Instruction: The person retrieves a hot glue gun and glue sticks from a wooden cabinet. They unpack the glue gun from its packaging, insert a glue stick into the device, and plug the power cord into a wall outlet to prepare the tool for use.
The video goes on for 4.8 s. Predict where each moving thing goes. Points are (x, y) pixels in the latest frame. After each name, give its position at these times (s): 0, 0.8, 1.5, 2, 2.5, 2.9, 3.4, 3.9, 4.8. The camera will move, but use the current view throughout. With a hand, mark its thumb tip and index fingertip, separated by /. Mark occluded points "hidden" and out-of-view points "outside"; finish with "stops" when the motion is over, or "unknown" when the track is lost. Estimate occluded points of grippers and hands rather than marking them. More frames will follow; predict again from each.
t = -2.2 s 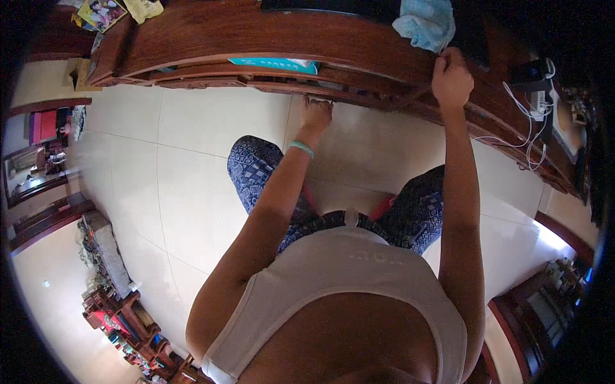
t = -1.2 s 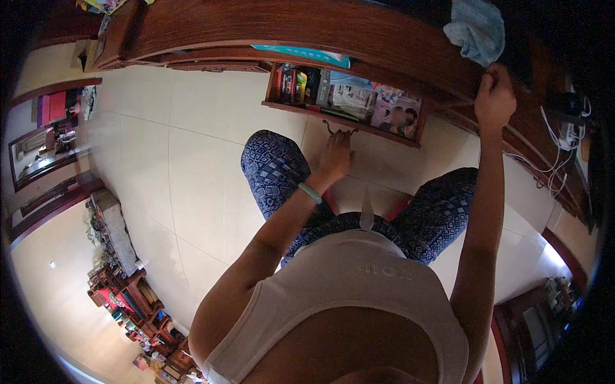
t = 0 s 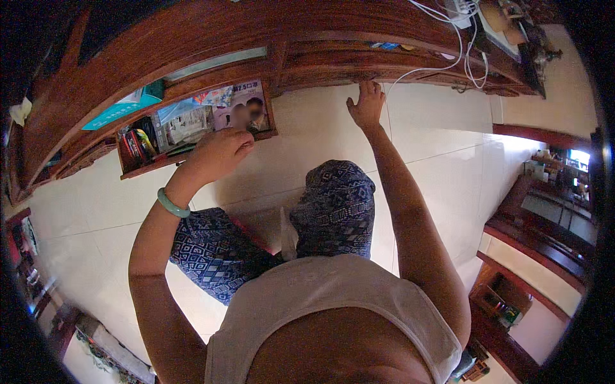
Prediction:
wooden drawer with tools and supplies: (356, 79) (360, 93) (358, 98) (362, 100) (362, 100) (362, 100) (362, 100) (374, 100) (359, 109)
white pack of plastic bags: hidden (318, 94) (318, 94) (317, 92) (327, 85) (330, 76) (334, 95) (288, 130) (226, 138)
left hand: (250, 148)/(248, 143) (255, 154)/(262, 143) (266, 156)/(272, 144) (290, 147)/(305, 126) (293, 138)/(312, 117) (276, 120)/(283, 106) (285, 128)/(286, 110) (273, 126)/(280, 120) (204, 139)/(213, 135)
right hand: (350, 98)/(360, 83) (359, 117)/(364, 126) (365, 127)/(366, 132) (329, 102)/(350, 113) (355, 72)/(348, 80) (359, 65)/(351, 68) (374, 95)/(362, 95) (336, 135)/(331, 117) (341, 150)/(342, 147)

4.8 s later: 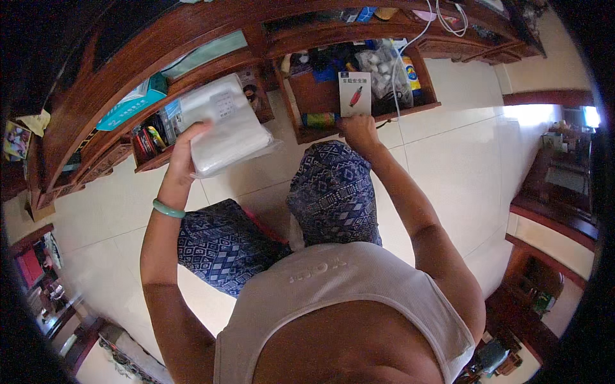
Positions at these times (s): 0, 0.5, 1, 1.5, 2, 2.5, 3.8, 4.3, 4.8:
white pack of plastic bags: (226, 125) (235, 125) (237, 127) (245, 131) (234, 124) (233, 117) (212, 120) (201, 128) (212, 117)
wooden paint brush: (286, 63) (286, 63) (286, 63) (294, 59) (287, 80) hidden hidden hidden hidden
left hand: (204, 124)/(214, 123) (215, 121)/(228, 123) (217, 122)/(228, 127) (227, 126)/(236, 127) (208, 113)/(225, 112) (209, 112)/(223, 111) (195, 112)/(205, 114) (184, 123)/(187, 111) (194, 110)/(183, 84)
right hand: (344, 133)/(345, 130) (335, 138)/(338, 130) (300, 87)/(304, 83) (289, 80)/(293, 89) (304, 120)/(302, 121) (274, 119)/(272, 117) (299, 84)/(299, 86) (331, 99)/(328, 109) (330, 113)/(327, 115)

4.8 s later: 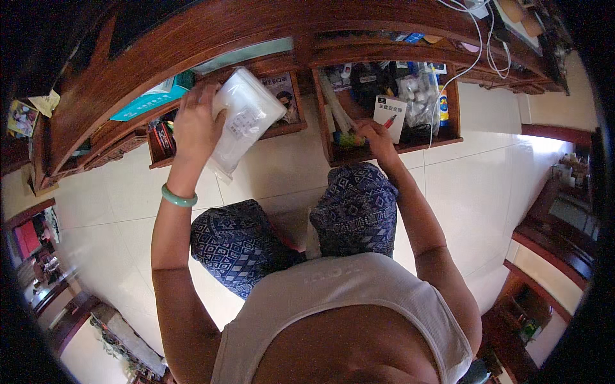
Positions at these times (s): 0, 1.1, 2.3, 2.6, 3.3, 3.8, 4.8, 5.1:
bundle of glue sticks: (337, 108) (139, 133) (211, 105) (229, 102) (308, 104) (342, 98) hidden hidden
single translucent glue stick: hidden (279, 167) (253, 128) (268, 136) (315, 160) hidden hidden hidden
white hot glue gun with black cord: hidden hidden (342, 73) (354, 82) (391, 97) (398, 96) (340, 94) (289, 113)
purple printed backing card: hidden hidden (340, 77) (354, 90) (390, 110) (386, 104) (339, 91) (275, 113)
clear plastic blister shell: hidden hidden hidden hidden (388, 108) (386, 102) (338, 97) (277, 118)
left hand: (223, 111)/(212, 82) (110, 128)/(123, 113) (249, 112)/(250, 111) (262, 109)/(268, 110) (323, 120)/(319, 124) (358, 105)/(359, 103) (317, 122)/(315, 94) (259, 143)/(244, 113)
right hand: (362, 127)/(357, 127) (346, 202)/(344, 202) (348, 75)/(340, 79) (357, 96)/(352, 102) (425, 140)/(420, 120) (414, 150)/(405, 126) (376, 158)/(375, 140) (358, 146)/(346, 134)

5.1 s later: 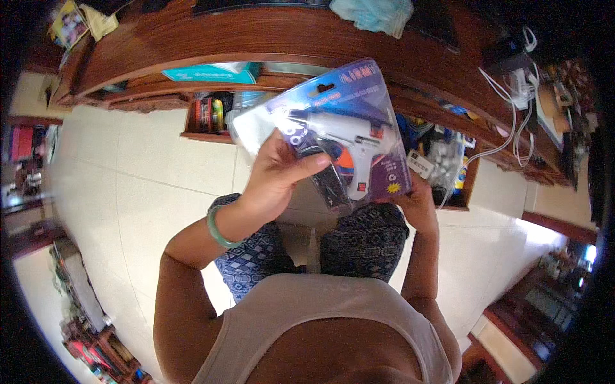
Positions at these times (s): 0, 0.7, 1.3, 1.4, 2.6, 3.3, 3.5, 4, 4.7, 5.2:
single translucent glue stick: hidden (418, 65) (409, 67) (408, 67) (362, 69) (385, 69) (388, 69) (391, 68) (357, 91) (434, 88)
white hot glue gun with black cord: (348, 139) (322, 119) (307, 103) (308, 102) (327, 112) (310, 99) (305, 101) (297, 99) (325, 197) (348, 161)
purple printed backing card: (336, 134) (306, 113) (293, 100) (293, 100) (312, 108) (294, 103) (294, 103) (287, 101) (325, 186) (337, 148)
clear plastic blister shell: (336, 139) (307, 119) (294, 106) (294, 106) (313, 112) (295, 108) (294, 108) (288, 106) (321, 188) (334, 149)
left hand: (325, 156)/(317, 124) (303, 146)/(289, 109) (277, 121)/(264, 94) (278, 122)/(264, 94) (308, 138)/(282, 100) (282, 118)/(266, 88) (276, 114)/(264, 91) (258, 99)/(256, 85) (321, 183)/(334, 140) (264, 112)/(286, 112)
right hand: (389, 188)/(383, 175) (400, 129)/(389, 125) (363, 130)/(376, 127) (363, 130)/(375, 127) (359, 133)/(362, 124) (361, 131)/(372, 133) (360, 131)/(374, 135) (355, 134)/(373, 135) (360, 169)/(366, 150) (396, 142)/(421, 147)

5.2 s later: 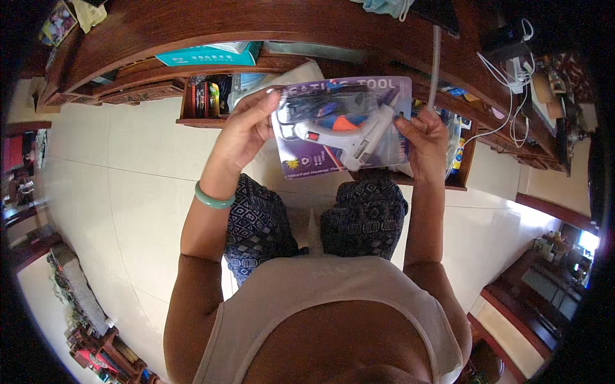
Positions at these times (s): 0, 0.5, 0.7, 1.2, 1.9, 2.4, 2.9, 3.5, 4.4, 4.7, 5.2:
single translucent glue stick: (434, 69) (448, 63) (436, 49) (436, 42) (516, 70) (453, 32) (451, 28) (516, 44) (475, 135) (487, 119) (362, 34)
white hot glue gun with black cord: (354, 139) (359, 134) (345, 135) (355, 140) hidden hidden hidden (317, 87) (283, 59) (292, 59) (328, 69)
purple printed backing card: (342, 127) (341, 119) (324, 124) (306, 132) (306, 95) (305, 88) (316, 103) (394, 74) (412, 146) (411, 155) (411, 155)
clear plastic blister shell: (339, 128) (346, 120) (336, 122) (343, 127) hidden hidden hidden (310, 101) (291, 71) (297, 74) (315, 78)
left hand: (269, 91)/(290, 92) (267, 89)/(281, 90) (250, 84)/(270, 83) (252, 81)/(275, 79) (255, 106)/(270, 72) (275, 105)/(272, 71) (290, 123)/(290, 79) (278, 117)/(278, 68) (257, 123)/(268, 66) (277, 116)/(279, 75) (305, 131)/(298, 93)
right hand: (398, 121)/(423, 126) (416, 116)/(431, 121) (417, 119)/(430, 108) (433, 130)/(424, 90) (418, 91)/(451, 101) (403, 86)/(423, 90) (417, 89)/(434, 93) (467, 80)/(484, 89) (446, 155)/(452, 156) (442, 141)/(456, 146) (309, 116)/(346, 94)

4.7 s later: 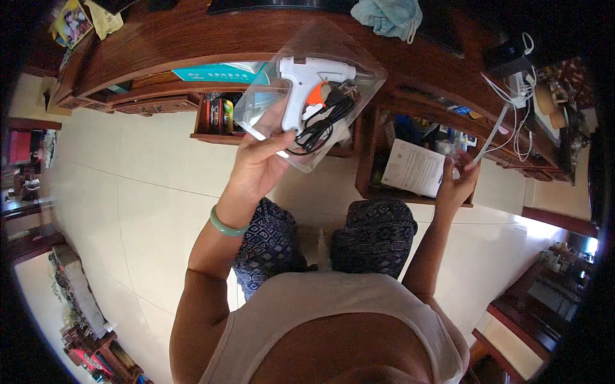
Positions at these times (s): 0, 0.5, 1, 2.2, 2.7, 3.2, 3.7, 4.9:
single translucent glue stick: (491, 135) (374, 60) (372, 63) (503, 140) (567, 116) hidden hidden hidden
white hot glue gun with black cord: (307, 82) (342, 92) (349, 93) (434, 142) (575, 178) hidden hidden hidden
clear plastic blister shell: (312, 96) (329, 101) (333, 101) (346, 104) (409, 161) (408, 167) hidden hidden
left hand: (294, 137)/(295, 96) (319, 151)/(313, 115) (302, 133)/(306, 115) (318, 128)/(305, 112) (381, 154)/(381, 137) (386, 163)/(379, 141) unknown
right hand: (448, 159)/(461, 163) (324, 138)/(359, 117) (326, 134)/(357, 117) (408, 192)/(428, 155) (562, 217)/(544, 220) (592, 167)/(584, 131) unknown

